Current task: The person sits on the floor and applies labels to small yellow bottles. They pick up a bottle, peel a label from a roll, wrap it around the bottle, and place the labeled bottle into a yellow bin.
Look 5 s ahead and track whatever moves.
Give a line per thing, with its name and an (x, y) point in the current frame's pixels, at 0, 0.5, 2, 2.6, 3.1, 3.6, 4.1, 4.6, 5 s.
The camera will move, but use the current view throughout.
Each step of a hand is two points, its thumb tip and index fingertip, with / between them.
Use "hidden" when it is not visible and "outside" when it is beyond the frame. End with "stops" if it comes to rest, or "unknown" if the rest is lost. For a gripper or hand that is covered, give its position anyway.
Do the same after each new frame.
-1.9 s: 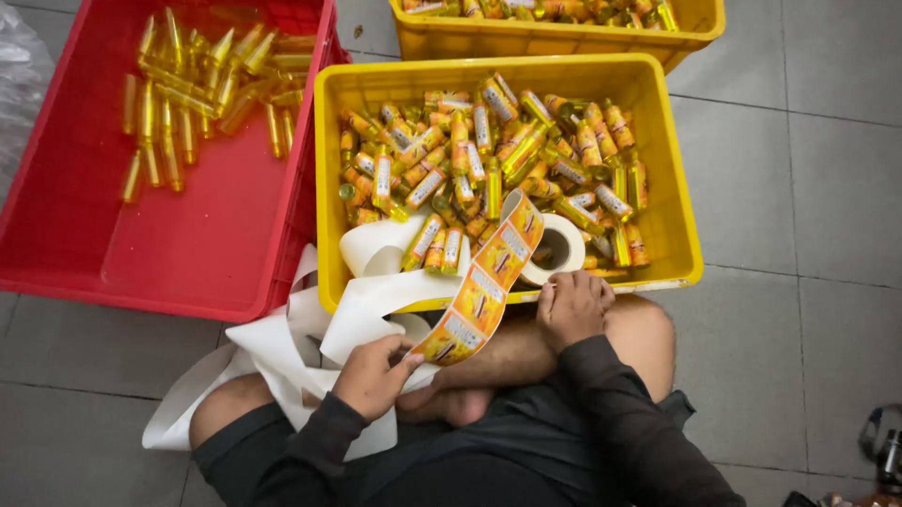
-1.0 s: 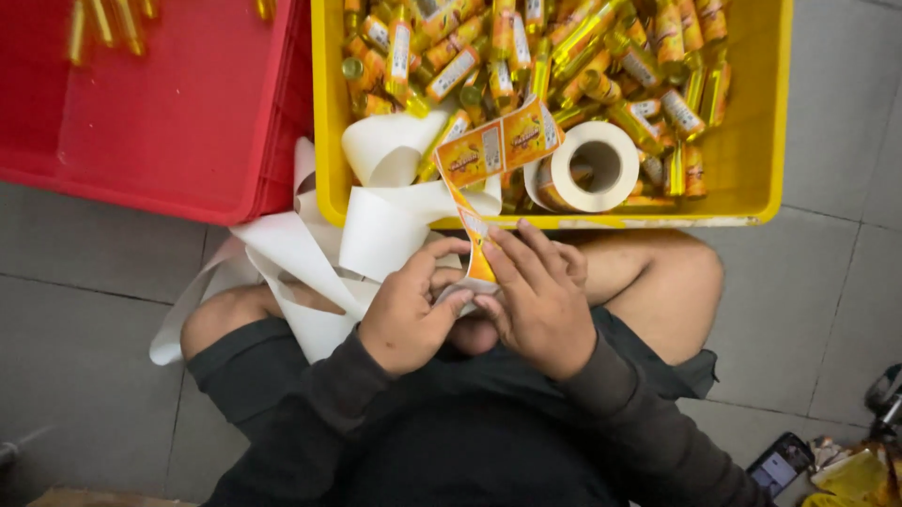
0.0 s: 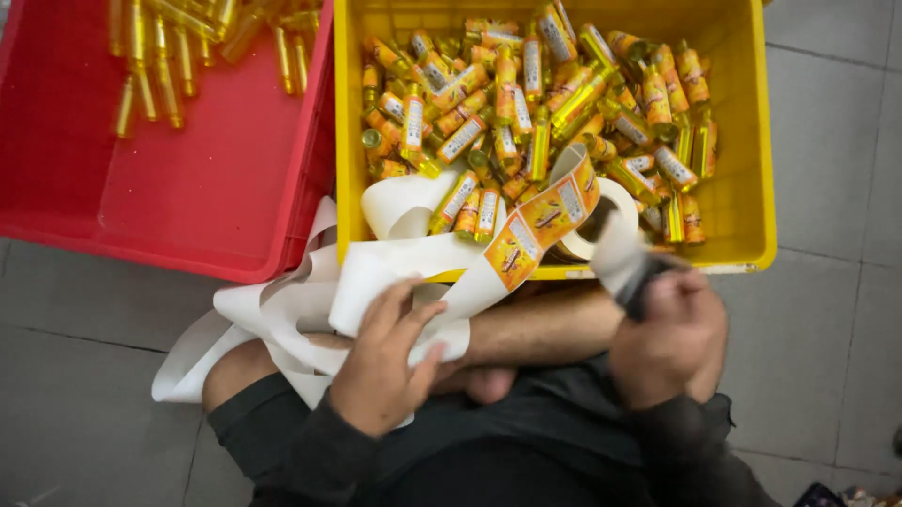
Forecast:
roll of orange labels with trailing white backing strip: (505, 259) (607, 188) stops
small yellow bottle: hidden hidden (412, 224) (498, 247) (517, 231) (533, 218) (536, 227) (540, 223) (548, 225)
orange sticker label: (627, 268) (287, 275) (518, 230) (560, 274) (568, 218) (562, 225) (562, 232) (570, 229) (574, 229)
left hand: (439, 351)/(445, 304) (290, 287)/(285, 263) (406, 257)/(383, 211) (511, 278)/(487, 210) (512, 223)/(495, 179) (525, 216)/(520, 167) (530, 224)/(529, 172) (543, 221)/(547, 166) (550, 226)/(554, 170)
right hand: (653, 291)/(651, 286) (298, 267)/(288, 224) (522, 234)/(536, 220) (568, 268)/(570, 251) (577, 210)/(576, 203) (567, 226)/(568, 209) (568, 232)/(568, 216) (575, 232)/(580, 212) (578, 232)/(582, 212)

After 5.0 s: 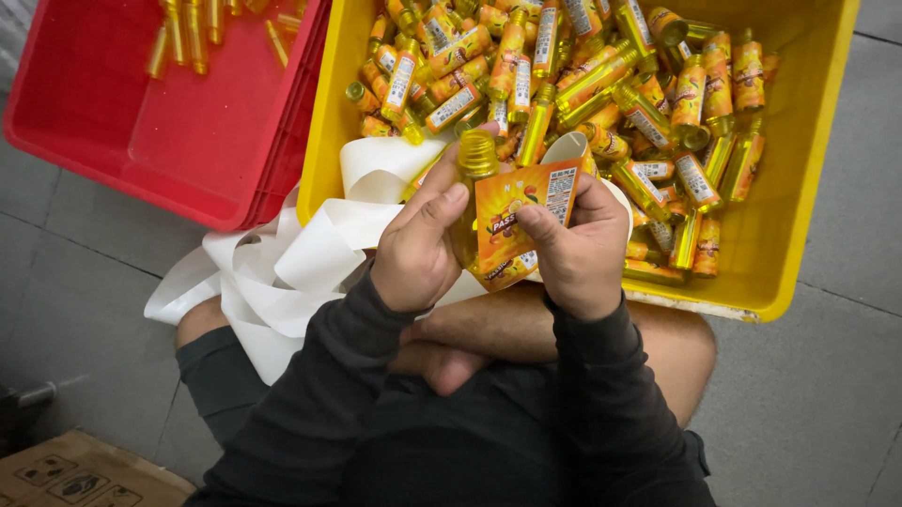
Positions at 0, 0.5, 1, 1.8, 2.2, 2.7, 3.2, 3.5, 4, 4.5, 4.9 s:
small yellow bottle: (474, 197) (472, 212) (472, 219) (482, 245) (494, 272) (505, 268) (500, 258) (495, 197) (500, 172) (488, 178) (479, 187)
orange sticker label: (524, 211) (510, 229) (509, 234) (514, 245) (515, 267) (521, 267) (510, 261) (506, 201) (512, 179) (501, 182) (494, 191)
left hand: (467, 198)/(495, 131) (501, 252)/(495, 165) (499, 250)/(490, 174) (504, 296)/(496, 208) (512, 331)/(513, 231) (515, 329)/(507, 239) (512, 304)/(495, 223) (503, 234)/(489, 181) (509, 194)/(503, 153) (495, 196)/(490, 160) (485, 208)/(468, 158)
right hand: (526, 214)/(541, 192) (553, 206)/(540, 212) (554, 206)/(546, 229) (551, 208)/(548, 242) (549, 229)/(557, 266) (544, 234)/(558, 273) (531, 229)/(542, 260) (530, 183)/(532, 218) (521, 171)/(525, 187) (518, 170)/(520, 179) (492, 195)/(508, 182)

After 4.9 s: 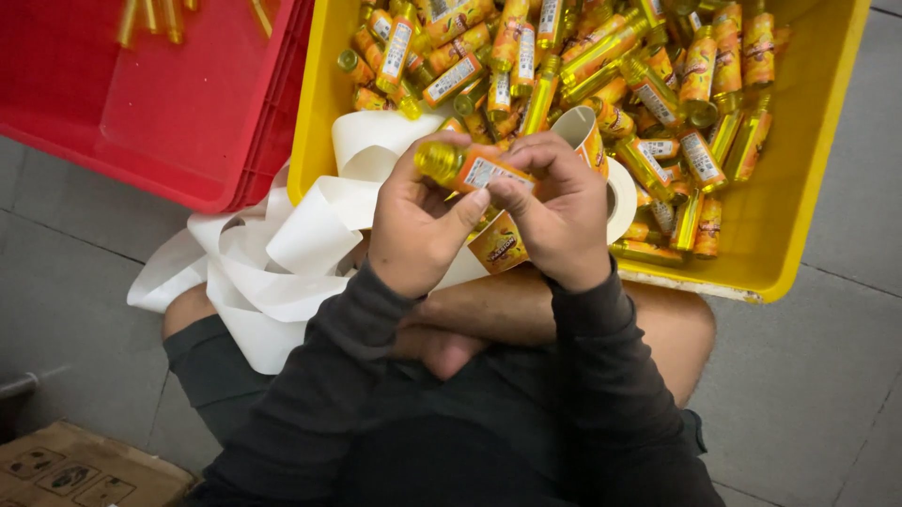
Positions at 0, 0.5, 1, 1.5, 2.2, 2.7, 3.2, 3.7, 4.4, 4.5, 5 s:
roll of orange labels with trailing white backing strip: (500, 246) (500, 246) (500, 246) (522, 248) (504, 256) (449, 223) (445, 226) (443, 249) (445, 271) (469, 250) (475, 254)
small yellow bottle: (476, 172) (460, 194) (449, 207) (608, 74) (705, 166) stops
orange sticker label: (492, 176) (480, 195) (470, 211) (608, 85) (708, 170) stops
orange sticker label: hidden hidden hidden hidden hidden (441, 236) (445, 239) (439, 288) (458, 330) (484, 303) (264, 239)
left hand: (485, 195)/(468, 140) (479, 212)/(446, 181) (455, 212)/(431, 206) (497, 281)/(472, 202) (468, 300)/(471, 261) (419, 299)/(437, 260) (412, 299)/(433, 276) (390, 334)/(423, 319) (377, 365)/(408, 359) (372, 363)/(405, 353) (238, 334)/(252, 239)
right hand: (492, 180)/(508, 167) (486, 209)/(502, 171) (487, 211)/(487, 178) (631, 131)/(669, 96) (515, 210)/(517, 206) (431, 297)/(449, 262) (424, 288)/(433, 251) (453, 302)/(438, 292) (465, 325)/(451, 316) (513, 289)/(502, 300) (280, 267)/(266, 245)

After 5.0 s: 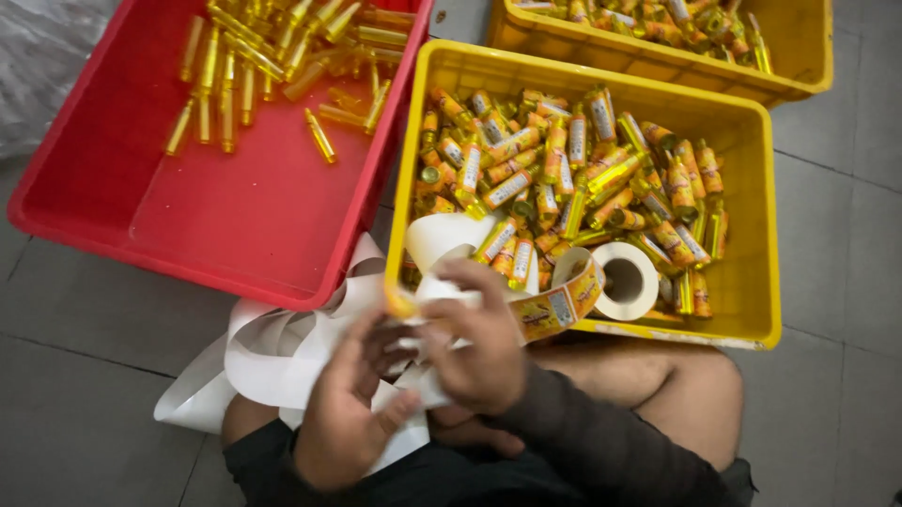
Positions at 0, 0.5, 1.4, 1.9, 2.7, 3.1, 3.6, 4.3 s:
small yellow bottle: (320, 137) (320, 137) (343, 109) (501, 211) (493, 219) (494, 216) (506, 232) (501, 223)
orange sticker label: (416, 307) (299, 239) (532, 195) (589, 246) (541, 250) (534, 252) (535, 246) (529, 245)
left hand: (414, 398)/(389, 309) (282, 267)/(264, 223) (342, 155)/(327, 135) (501, 237)/(496, 219) (493, 244)/(490, 214) (496, 241)/(495, 214) (504, 247)/(501, 229) (500, 247)/(500, 227)
right hand: (428, 333)/(422, 312) (331, 216)/(324, 216) (553, 202)/(553, 189) (599, 243)/(601, 226) (553, 237)/(553, 224) (547, 242)/(548, 226) (550, 237)/(553, 226) (542, 239)/(546, 219)

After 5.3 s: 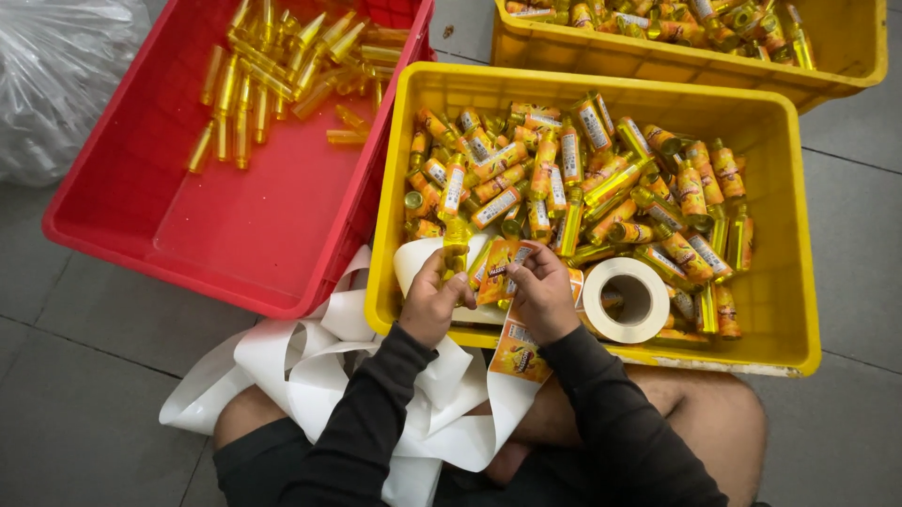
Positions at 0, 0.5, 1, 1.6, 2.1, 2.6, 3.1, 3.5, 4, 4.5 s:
left hand: (463, 272)/(467, 250) (462, 272)/(466, 249) (462, 272)/(466, 252) (451, 276)/(451, 238) stops
right hand: (511, 266)/(516, 245) (511, 264)/(517, 241) (511, 265)/(516, 244) (509, 265)/(513, 243) (501, 269)/(513, 235) (502, 269)/(509, 260) stops

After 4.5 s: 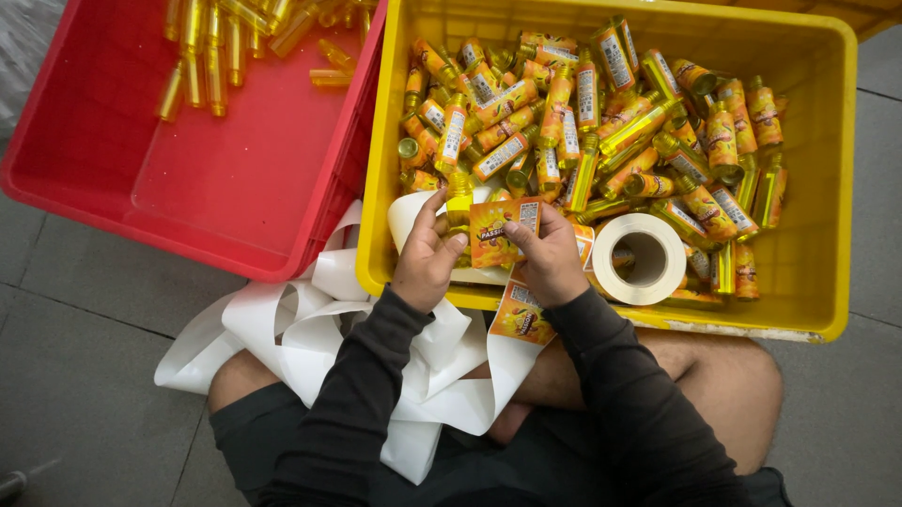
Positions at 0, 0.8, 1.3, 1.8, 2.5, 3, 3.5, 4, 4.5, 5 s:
orange sticker label: (503, 231) (506, 232) (505, 232) (494, 233) (499, 244) (493, 245) (492, 246) (490, 245) (487, 242) (482, 229)
left hand: (460, 239)/(446, 188) (461, 239)/(445, 188) (462, 240)/(444, 186) (447, 239)/(437, 188) (431, 226)/(429, 190) (431, 229)/(449, 206) (427, 229)/(450, 211) (428, 228)/(450, 209) (438, 232)/(457, 200) (487, 266)/(448, 192)
right hand: (512, 226)/(516, 216) (510, 225)/(516, 219) (507, 225)/(512, 220) (500, 229)/(502, 218) (501, 231)/(503, 225) (492, 232)/(497, 225) (491, 234)/(494, 230) (488, 234)/(493, 229) (482, 234)/(487, 227) (494, 223)/(497, 217)

